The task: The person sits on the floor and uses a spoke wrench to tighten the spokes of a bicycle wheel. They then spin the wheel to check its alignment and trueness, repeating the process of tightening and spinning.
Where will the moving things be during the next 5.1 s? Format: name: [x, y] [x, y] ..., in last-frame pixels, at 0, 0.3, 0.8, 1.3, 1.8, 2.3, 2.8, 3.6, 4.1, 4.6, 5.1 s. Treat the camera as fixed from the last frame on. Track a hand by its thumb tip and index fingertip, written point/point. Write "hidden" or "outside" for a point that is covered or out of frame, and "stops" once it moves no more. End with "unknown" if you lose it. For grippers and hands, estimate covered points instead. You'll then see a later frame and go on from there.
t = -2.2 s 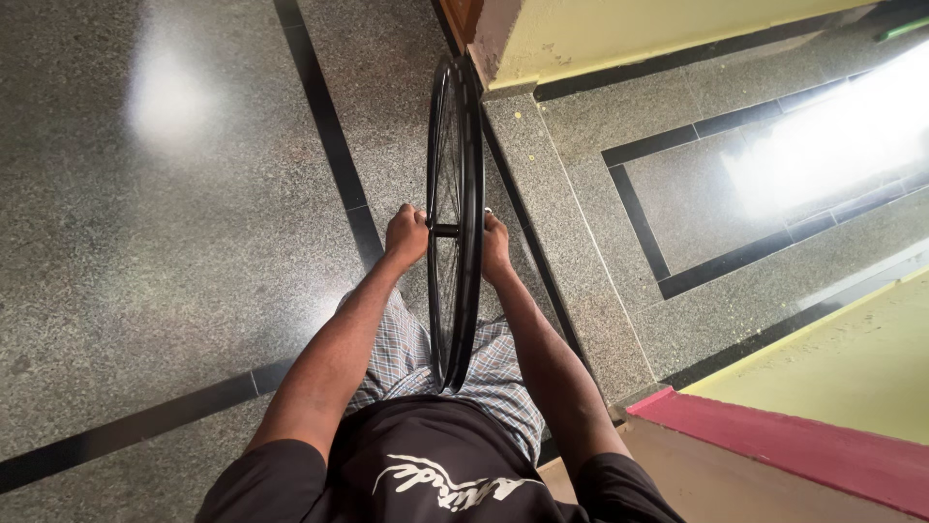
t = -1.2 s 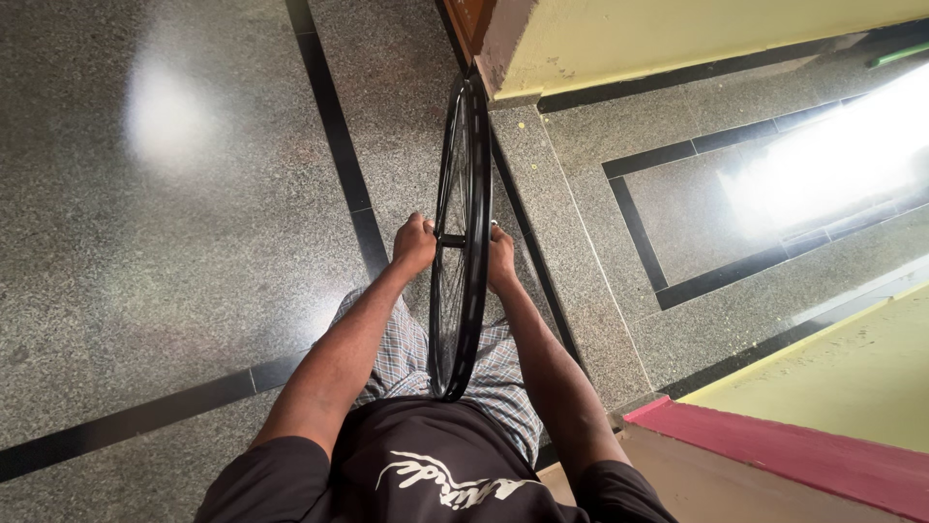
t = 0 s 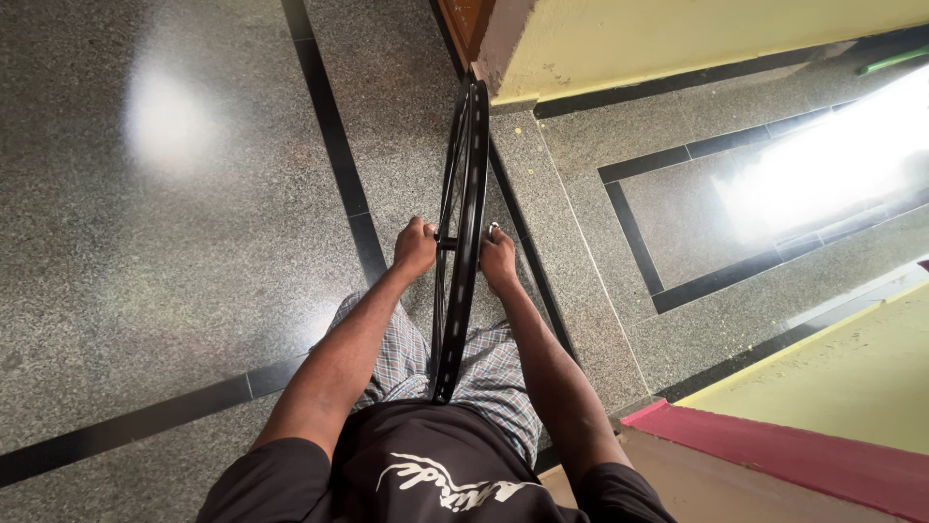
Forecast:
black bicycle wheel: [456, 243] [456, 245] [462, 255] [459, 251] [448, 250] [413, 230] [382, 35] outside outside outside outside
small round metal spoke wrench: [493, 228] [495, 230] [493, 242] [491, 240] [488, 239] [465, 216] [483, 144] [526, 133] [519, 131] [519, 125] [486, 26]
left hand: [431, 223]/[427, 231] [432, 224]/[428, 232] [450, 226]/[432, 245] [448, 238]/[435, 240] [414, 242]/[422, 232] [406, 264]/[395, 225] [389, 46]/[379, 13] outside outside outside outside
right hand: [483, 236]/[474, 238] [483, 236]/[476, 240] [478, 246]/[480, 251] [485, 246]/[479, 250] [473, 244]/[473, 250] [448, 222]/[448, 226] [465, 151]/[473, 143] [502, 141]/[526, 125] [497, 139]/[519, 123] [491, 122]/[513, 108] [496, 136]/[505, 145]

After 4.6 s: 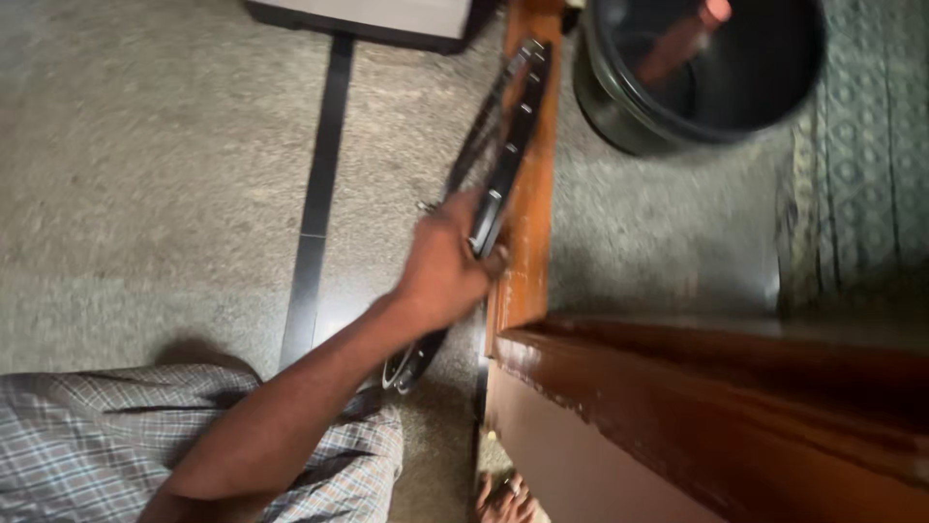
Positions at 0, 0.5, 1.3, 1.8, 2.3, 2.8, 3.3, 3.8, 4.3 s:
black bicycle wheel: [467, 215] [379, 236] [384, 64] [448, 90] [441, 66] [376, 118] [370, 170] [402, 192] [443, 197]
small round metal spoke wrench: [511, 485] [519, 350] [533, 111] [587, 93] [602, 127] [428, 251] [375, 267] [537, 248] [578, 259]
dark plastic bucket: [697, 61] [697, 61] [697, 61] [690, 81] [770, 91] stops
left hand: [495, 256]/[489, 205] [403, 290]/[407, 239] [353, 121]/[370, 70] [402, 155]/[405, 103] [429, 126]/[442, 90] [389, 183]/[389, 137] [310, 196]/[348, 194] [302, 179]/[325, 205] [310, 165]/[327, 192]
right hand: [480, 455]/[517, 446] [484, 462]/[493, 476] [507, 122]/[521, 111] [589, 97]/[603, 67] [614, 128]/[606, 132] [409, 242]/[401, 221] [350, 253]/[349, 235] [527, 240]/[509, 241] [575, 248]/[554, 260]

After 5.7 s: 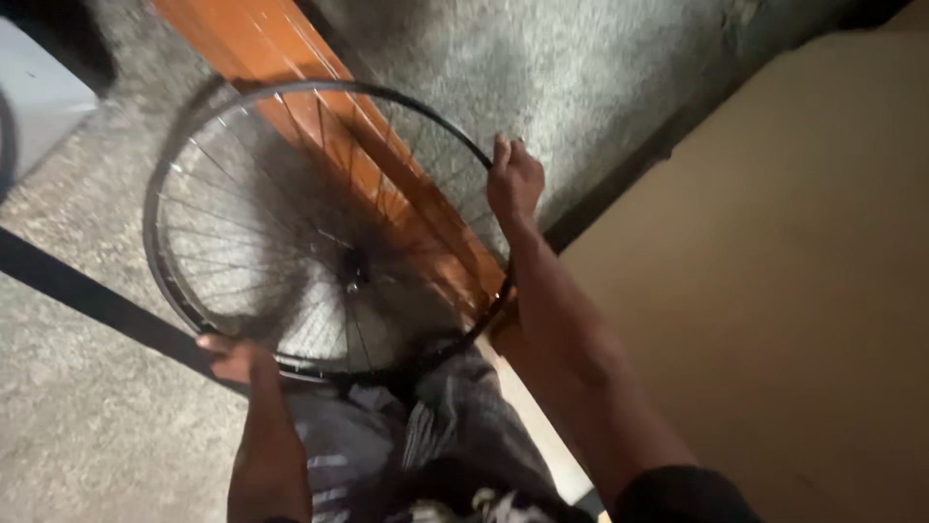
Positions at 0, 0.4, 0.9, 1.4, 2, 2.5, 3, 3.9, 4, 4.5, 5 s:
black bicycle wheel: [351, 261] [350, 253] [351, 254] [363, 249] [353, 496] [353, 494] [339, 454] [331, 418] [334, 420] [329, 426] [331, 429]
small round metal spoke wrench: [518, 142] [518, 137] hidden hidden outside hidden hidden hidden hidden hidden hidden
left hand: [199, 333]/[237, 332] [193, 324]/[236, 332] [193, 297]/[224, 311] [224, 310]/[239, 314] [329, 429]/[303, 416] [366, 506]/[307, 492] [342, 493]/[306, 463] [285, 435]/[284, 425] [285, 434]/[283, 424] [279, 445]/[280, 433] [283, 452]/[282, 441]
right hand: [503, 136]/[503, 153] [507, 132]/[505, 144] [511, 115]/[504, 134] [545, 224]/[515, 238] outside [389, 492]/[385, 479] [344, 442]/[340, 425] [351, 395]/[346, 407] [357, 398]/[350, 414] [346, 405]/[342, 419] [347, 408]/[338, 419]

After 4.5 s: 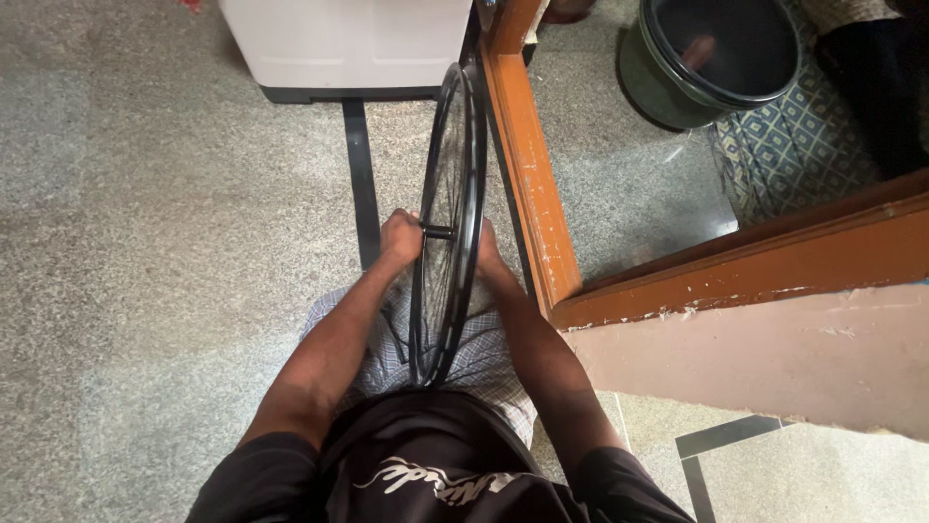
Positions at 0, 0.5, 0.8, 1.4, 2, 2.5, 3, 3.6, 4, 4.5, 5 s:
black bicycle wheel: [443, 231] [443, 232] [447, 232] [445, 233] [450, 234] [450, 243] [447, 240] [430, 247] [443, 241] [439, 216] [474, 211]
small round metal spoke wrench: hidden hidden hidden hidden hidden hidden [482, 216] [467, 230] [477, 252] [590, 219] [604, 207]
left hand: [415, 213]/[410, 222] [416, 214]/[411, 221] [417, 215]/[414, 221] [418, 213]/[413, 221] [424, 214]/[417, 223] [437, 226]/[421, 239] [435, 255]/[421, 235] [420, 263]/[410, 244] [437, 263]/[422, 231] [344, 245]/[377, 260] [355, 225]/[373, 243]
right hand: [467, 214]/[459, 221] [466, 217]/[457, 220] [468, 215]/[461, 221] [471, 216]/[459, 222] [473, 219]/[462, 221] [479, 226]/[467, 233] [469, 228]/[464, 226] [454, 235]/[455, 234] [443, 270]/[458, 269] [543, 252]/[553, 217] [602, 206]/[586, 222]

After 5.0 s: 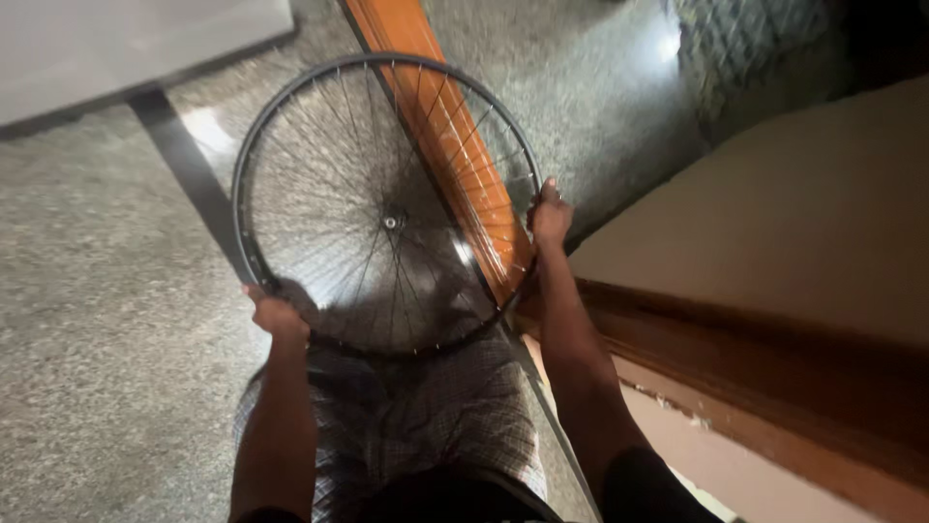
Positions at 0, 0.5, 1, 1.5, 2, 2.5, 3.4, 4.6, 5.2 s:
black bicycle wheel: [392, 221] [404, 211] [399, 207] [401, 204] [400, 204] [399, 214] [330, 341] [331, 310] [321, 310]
small round metal spoke wrench: [563, 223] [556, 148] [551, 140] [549, 136] hidden hidden [389, 396] hidden [364, 273]
left hand: [244, 283]/[277, 288] [250, 265]/[277, 274] [256, 257]/[259, 282] [258, 255]/[266, 284] [255, 241]/[264, 255] [257, 253]/[265, 256] [319, 332]/[299, 323] [275, 300]/[277, 297] [271, 310]/[270, 305]
right hand: [552, 179]/[535, 202] [544, 141]/[545, 153] [539, 137]/[537, 155] [541, 131]/[539, 152] [534, 142]/[537, 149] [533, 153]/[533, 164] [329, 472]/[331, 406] [346, 293]/[343, 295] [351, 280]/[336, 286]

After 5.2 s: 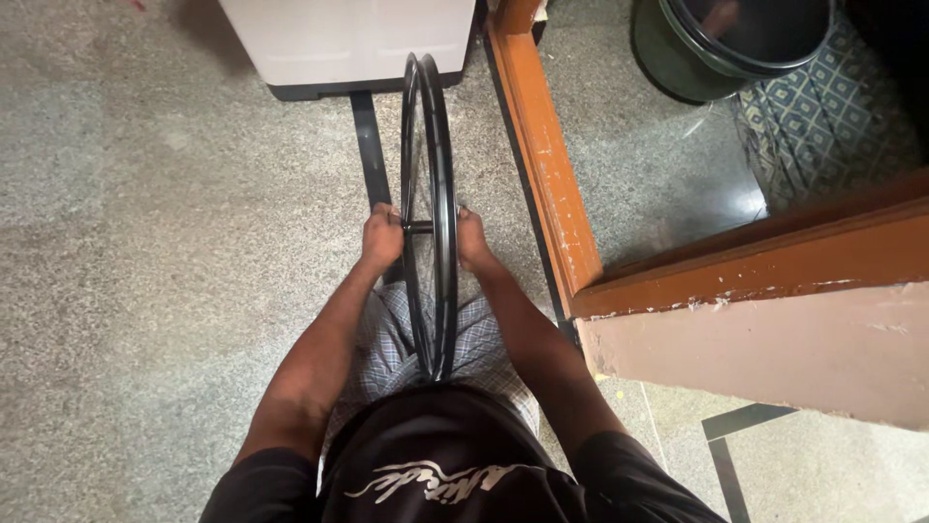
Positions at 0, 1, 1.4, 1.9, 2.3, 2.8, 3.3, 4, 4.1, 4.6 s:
left hand: [395, 209]/[393, 211] [395, 208]/[394, 211] [395, 209]/[395, 211] [395, 210]/[395, 212] [395, 208]/[395, 212] [394, 207]/[393, 208] [392, 208]/[393, 211] [396, 212]/[396, 212] [398, 210]/[397, 211] [427, 233]/[405, 217]

